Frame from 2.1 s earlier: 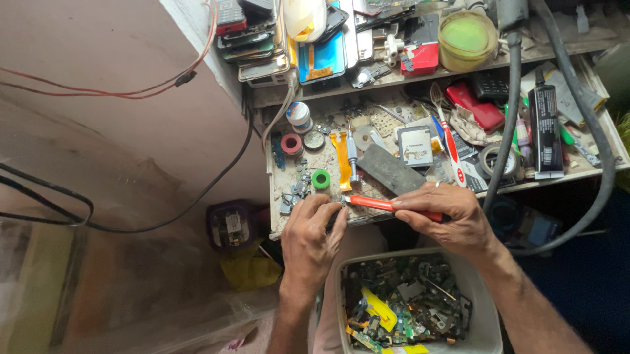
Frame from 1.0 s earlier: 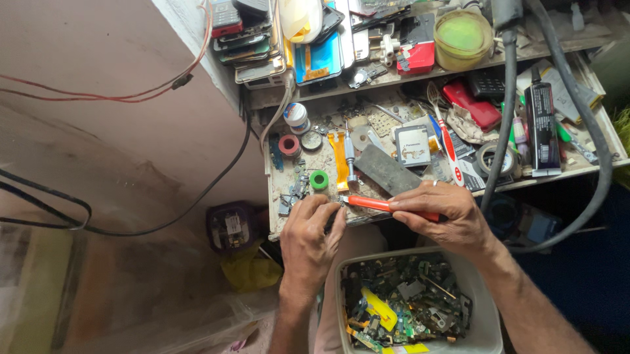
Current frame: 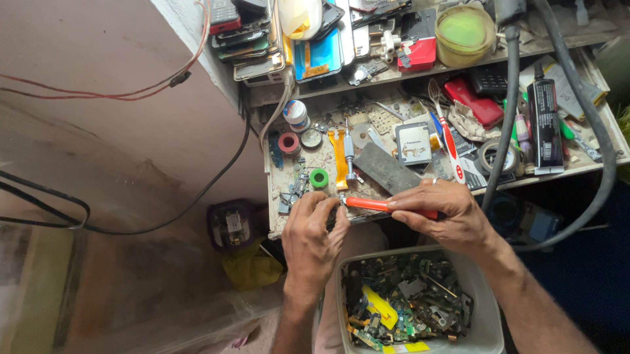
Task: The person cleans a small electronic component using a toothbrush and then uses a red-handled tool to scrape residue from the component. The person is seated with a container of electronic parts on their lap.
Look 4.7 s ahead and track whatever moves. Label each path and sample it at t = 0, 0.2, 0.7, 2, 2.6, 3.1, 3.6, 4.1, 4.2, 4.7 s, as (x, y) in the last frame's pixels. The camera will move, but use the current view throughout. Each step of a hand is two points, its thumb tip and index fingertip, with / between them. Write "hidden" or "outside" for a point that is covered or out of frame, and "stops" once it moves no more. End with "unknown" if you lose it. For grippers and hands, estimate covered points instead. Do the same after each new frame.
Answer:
orange-red utility knife: (390, 206) (391, 207) (390, 207) (413, 190) (401, 174) (411, 171) (402, 184) (373, 192) (371, 192) (391, 171)
small electronic component: (341, 200) (341, 200) (341, 200) (339, 199) (337, 199) (338, 198) (335, 198) (356, 203) (355, 202) (345, 191)
grey rectangular sharpening stone: (387, 170) (387, 170) (387, 170) (387, 170) (389, 173) (397, 157) stops
left hand: (341, 210)/(335, 201) (340, 209)/(335, 200) (340, 210)/(336, 200) (340, 208)/(334, 203) (341, 208)/(330, 197) (342, 208)/(330, 196) (337, 205)/(331, 200) (349, 206)/(348, 200) (351, 203)/(348, 194) (340, 194)/(340, 183)
right hand: (400, 219)/(394, 207) (402, 218)/(397, 207) (400, 219)/(395, 207) (440, 209)/(430, 182) (388, 195)/(415, 172) (408, 186)/(423, 177) (406, 203)/(402, 177) (370, 207)/(364, 200) (369, 206)/(362, 202) (394, 193)/(383, 180)

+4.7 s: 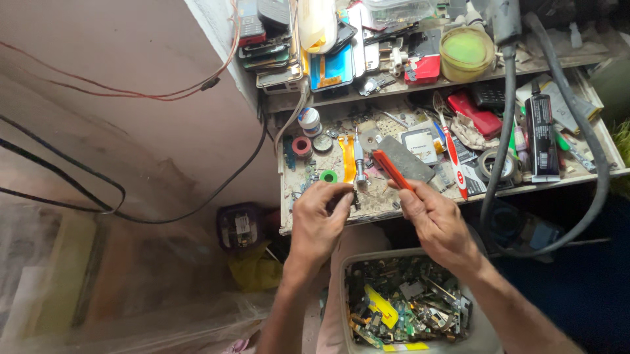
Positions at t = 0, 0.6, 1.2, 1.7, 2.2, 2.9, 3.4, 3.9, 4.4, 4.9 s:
orange-red utility knife: (399, 178) (406, 206) stops
left hand: (349, 197)/(349, 187) (350, 208)/(350, 194) (354, 210)/(353, 201) stops
right hand: (401, 198)/(390, 186) (418, 221)/(402, 197) (425, 217)/(400, 201) stops

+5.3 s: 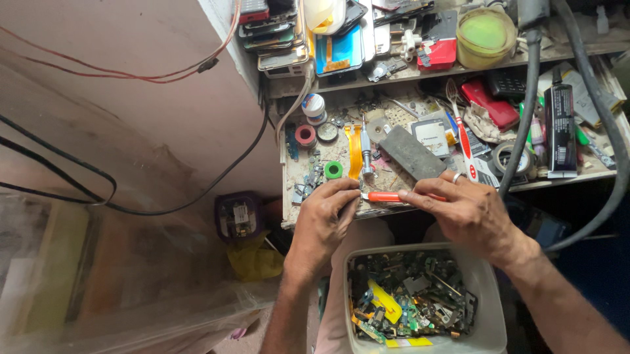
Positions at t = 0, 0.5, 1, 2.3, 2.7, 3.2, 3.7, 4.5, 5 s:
orange-red utility knife: (409, 197) (410, 196) (412, 196) (445, 201) (440, 204) (420, 215) (414, 217) stops
right hand: (430, 204)/(403, 191) (429, 201)/(405, 190) (429, 202)/(406, 190) (452, 254)/(441, 203) (440, 208)/(427, 198) (410, 222)/(408, 201) (406, 225)/(401, 205) stops

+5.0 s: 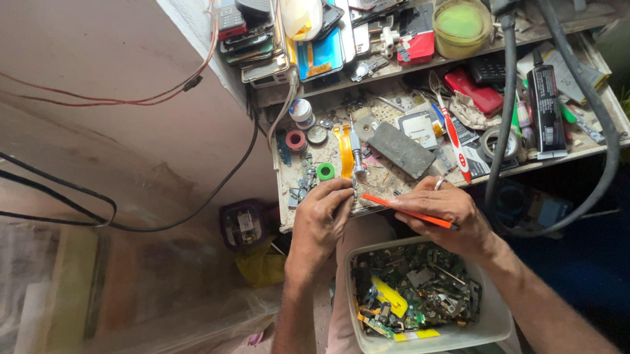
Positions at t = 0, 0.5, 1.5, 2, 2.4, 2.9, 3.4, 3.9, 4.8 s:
right hand: (404, 221)/(394, 203) (403, 220)/(394, 203) (402, 206)/(400, 190) (401, 208)/(393, 191) (404, 208)/(394, 192) stops

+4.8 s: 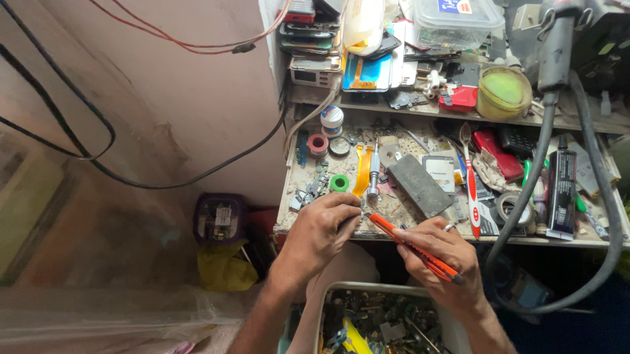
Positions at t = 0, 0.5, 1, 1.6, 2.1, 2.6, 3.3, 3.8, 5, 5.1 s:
orange-red utility knife: (414, 248) (413, 249) (414, 250) (415, 249) (412, 247) (412, 248) (427, 246) (496, 169) (465, 182) (459, 190)
red and white toothbrush: (471, 179) (471, 179) (471, 179) (471, 179) (471, 179) (471, 179) (471, 179) (471, 179) (465, 180) (441, 183)
left hand: (359, 220)/(359, 212) (359, 220)/(359, 212) (359, 220)/(359, 212) (360, 221)/(360, 212) (359, 220)/(360, 212) (359, 220)/(358, 214) (360, 220)/(360, 211) (365, 219)/(366, 208) (366, 222)/(367, 201) (365, 223)/(367, 202)
right hand: (401, 249)/(397, 231) (400, 249)/(396, 232) (401, 250)/(396, 234) (402, 249)/(397, 233) (401, 246)/(398, 226) (397, 249)/(396, 229) (413, 250)/(415, 231) (479, 186)/(489, 167) (449, 217)/(457, 196) (461, 202)/(466, 186)

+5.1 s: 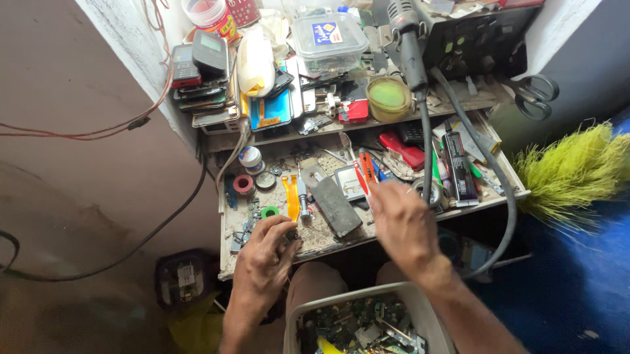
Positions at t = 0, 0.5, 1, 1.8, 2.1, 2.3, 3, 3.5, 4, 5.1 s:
metal tweezers: hidden hidden (383, 138) (344, 225) stops
left hand: (299, 244)/(294, 225) (295, 247)/(292, 228) (292, 244)/(293, 234) (294, 248)/(292, 238) (295, 247)/(293, 236) (294, 246)/(292, 235) (291, 248)/(289, 237) stops
right hand: (374, 197)/(374, 182) (372, 156)/(381, 151) (384, 110)/(381, 110) (326, 236)/(335, 223) (323, 235)/(331, 224) (322, 235)/(330, 224) (322, 235)/(327, 226) (330, 231)/(335, 223) stops

